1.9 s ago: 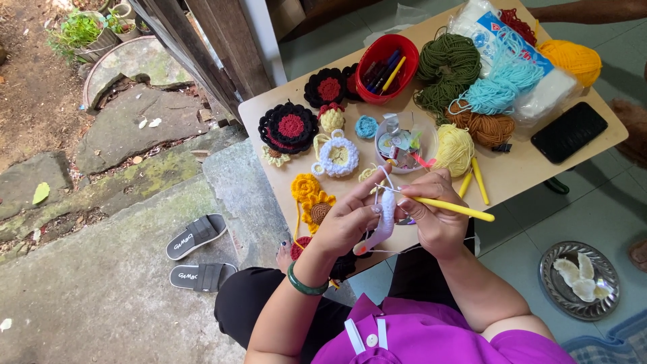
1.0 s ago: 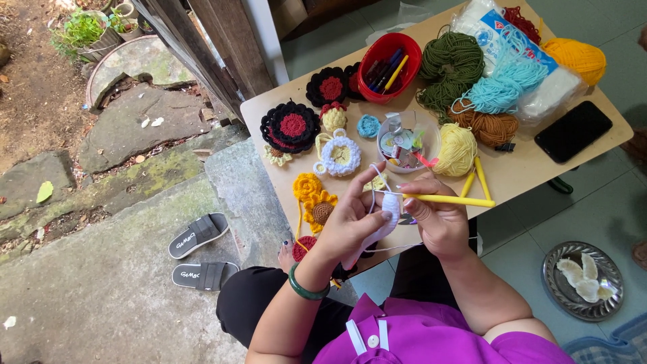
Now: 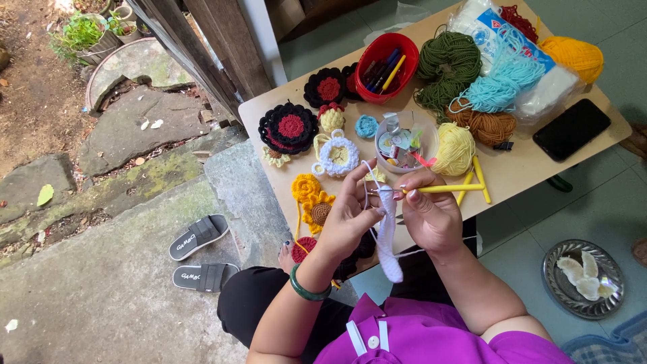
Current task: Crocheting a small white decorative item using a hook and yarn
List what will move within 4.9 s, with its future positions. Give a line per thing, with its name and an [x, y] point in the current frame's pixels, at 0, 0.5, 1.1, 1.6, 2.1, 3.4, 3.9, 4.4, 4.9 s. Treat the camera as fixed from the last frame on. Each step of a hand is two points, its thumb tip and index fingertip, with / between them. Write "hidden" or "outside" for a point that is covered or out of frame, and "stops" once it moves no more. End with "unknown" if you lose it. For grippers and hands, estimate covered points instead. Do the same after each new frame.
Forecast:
yellow-handled crochet hook: [435, 189] [438, 198] [440, 192] [440, 210] [440, 214] [428, 198] [449, 208] [436, 228] [436, 212]
white crocheted piece with yarn: [386, 233] [371, 214] [384, 213] [375, 192] [394, 222] [387, 214] [401, 199] [380, 207] [375, 218]
left hand: [384, 213]/[372, 160] [382, 204]/[360, 159] [387, 201]/[361, 155] [384, 198]/[349, 154] [398, 211]/[356, 150] [383, 217]/[379, 196] [373, 208]/[381, 212] [391, 207]/[381, 171] [374, 200]/[377, 162]
right hand: [412, 193]/[408, 189] [391, 210]/[405, 195] [430, 190]/[418, 185] [415, 204]/[417, 199] [414, 209]/[414, 203] [412, 203]/[412, 194] [422, 196]/[422, 190] [401, 215]/[401, 212] [401, 202]/[398, 198]

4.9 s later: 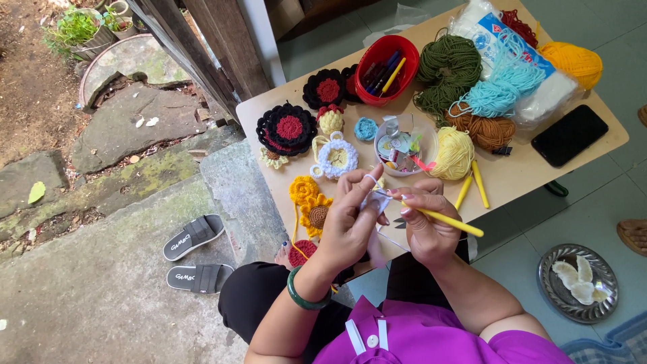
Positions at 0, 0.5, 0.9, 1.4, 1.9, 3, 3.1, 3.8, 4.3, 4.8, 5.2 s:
yellow-handled crochet hook: [437, 215] [434, 203] [432, 201] [426, 197] [433, 205] [435, 199] [437, 199] [460, 216] [458, 245] [454, 261] [448, 261]
white crocheted piece with yarn: [375, 220] [378, 220] [375, 241] [377, 245] [377, 255] [373, 256] [372, 254] [369, 258] [374, 254] [386, 239] [394, 233]
left hand: [375, 203]/[379, 164] [383, 210]/[359, 154] [380, 207]/[353, 151] [380, 215]/[346, 157] [378, 219]/[337, 156] [376, 218]/[357, 161] [376, 216]/[357, 158] [374, 220]/[358, 165] [376, 218]/[359, 165] [385, 218]/[361, 166] [393, 215]/[352, 160]
right hand: [401, 205]/[399, 201] [412, 204]/[410, 198] [415, 203]/[413, 196] [413, 205]/[412, 199] [419, 212]/[419, 207] [426, 208]/[425, 202] [429, 207]/[428, 201] [427, 221]/[422, 219] [414, 238]/[415, 233] [411, 241]/[414, 236] [410, 236]/[415, 233]

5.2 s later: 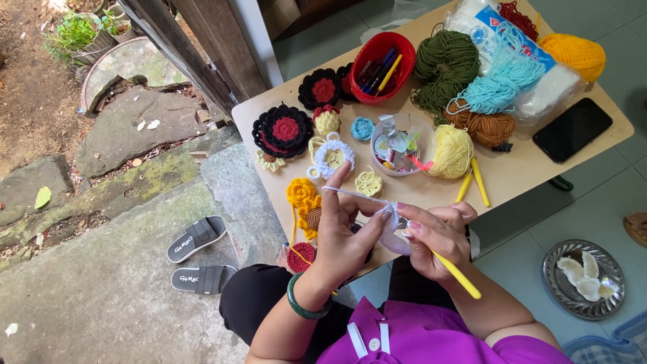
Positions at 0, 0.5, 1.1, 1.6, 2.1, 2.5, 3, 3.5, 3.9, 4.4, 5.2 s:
yellow-handled crochet hook: [445, 262] [453, 250] [461, 239] [453, 223] [434, 251] [451, 235] [462, 224] [455, 223] [455, 208] [456, 212] [451, 255]
white crocheted piece with yarn: [390, 234] [396, 243] [381, 229] [384, 240] [384, 222] [375, 254] [366, 243] [381, 240] [380, 252] [378, 248] [379, 235]
left hand: [388, 215]/[346, 161] [391, 232]/[365, 162] [376, 216]/[344, 162] [389, 219]/[357, 161] [386, 217]/[353, 166] [394, 221]/[371, 166] [386, 228]/[369, 166] [393, 222]/[375, 168] [392, 220]/[365, 170] [382, 226]/[363, 179] [381, 221]/[360, 179]
right hand: [406, 236]/[411, 234] [414, 237]/[411, 238] [428, 233]/[424, 227] [429, 221]/[428, 223] [400, 229]/[397, 233] [427, 230]/[424, 237] [434, 231]/[431, 232] [428, 227]/[423, 225] [433, 215]/[434, 215] [437, 224]/[434, 223] [412, 242]/[409, 239]

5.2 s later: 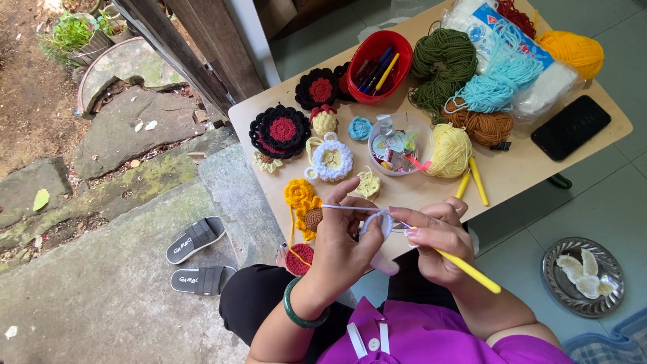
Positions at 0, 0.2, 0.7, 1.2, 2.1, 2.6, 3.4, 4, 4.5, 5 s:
yellow-handled crochet hook: [450, 258] [446, 265] [457, 262] [460, 264] [445, 265] [456, 243] [455, 212] [456, 211] [466, 241] [443, 259]
white crocheted piece with yarn: [378, 237] [385, 234] [376, 268] [393, 279] [383, 232] [370, 258] [375, 240] [371, 259] [375, 228] [394, 236]
left hand: [380, 223]/[359, 181] [382, 224]/[356, 178] [385, 239]/[376, 172] [397, 251]/[386, 173] [389, 228]/[365, 174] [389, 232]/[375, 174] [389, 231]/[382, 178] [393, 233]/[383, 183] [381, 225]/[373, 181] [403, 224]/[375, 173]
right hand: [411, 245]/[408, 241] [405, 240]/[407, 240] [417, 248]/[410, 254] [425, 259]/[419, 261] [414, 249]/[407, 249] [444, 237]/[431, 244] [436, 221]/[432, 217] [438, 221]/[435, 222] [427, 241]/[419, 234] [410, 231]/[410, 237]

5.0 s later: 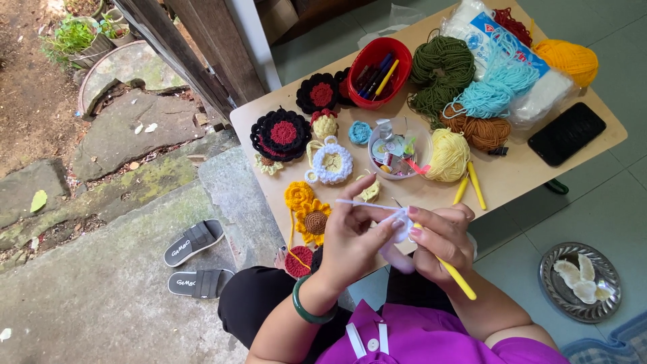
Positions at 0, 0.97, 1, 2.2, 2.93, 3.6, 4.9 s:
yellow-handled crochet hook: [443, 261] [447, 249] [445, 252] [464, 209] [457, 211] [456, 255] [461, 254]
white crocheted piece with yarn: [394, 239] [381, 233] [381, 233] [374, 234] [379, 237] [376, 223] [373, 263]
left hand: [403, 226]/[375, 176] [392, 229]/[382, 179] [392, 229]/[382, 180] [388, 235]/[393, 194] [393, 228]/[392, 198] [383, 221]/[381, 193] [396, 239]/[391, 188]
right hand: [410, 233]/[410, 239] [411, 236]/[404, 237] [407, 235]/[401, 237] [446, 219]/[441, 217] [440, 220]/[435, 219] [416, 243]/[413, 237] [423, 249]/[417, 249]

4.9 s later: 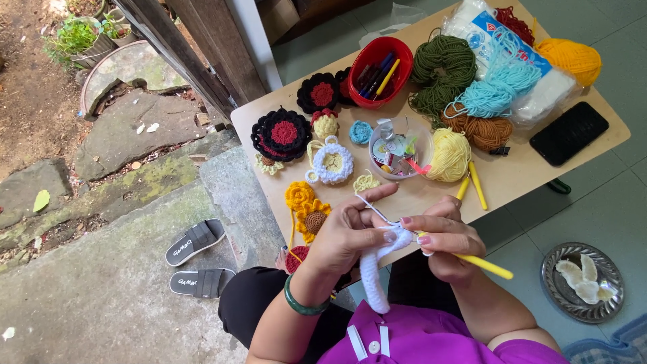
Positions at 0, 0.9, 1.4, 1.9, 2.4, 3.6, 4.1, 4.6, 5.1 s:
yellow-handled crochet hook: [461, 255] [437, 268] [457, 241] [462, 241] [457, 209] [467, 237] [449, 264] [474, 224] [431, 262]
white crocheted piece with yarn: [373, 263] [382, 233] [380, 237] [372, 233] [382, 238] [379, 229] [388, 250] [381, 231] [380, 227]
left hand: [396, 239]/[392, 187] [401, 235]/[389, 182] [404, 234]/[392, 178] [394, 239]/[386, 178] [399, 237]/[400, 186] [385, 226]/[385, 193] [401, 236]/[395, 187] [387, 226]/[389, 187] [395, 226]/[388, 183]
right hand: [423, 250]/[417, 249] [410, 244]/[402, 251] [430, 238]/[424, 243] [434, 244]/[429, 241] [444, 217]/[438, 211] [429, 238]/[420, 233] [414, 246]/[413, 246] [450, 228]/[437, 227] [411, 238]/[396, 246]

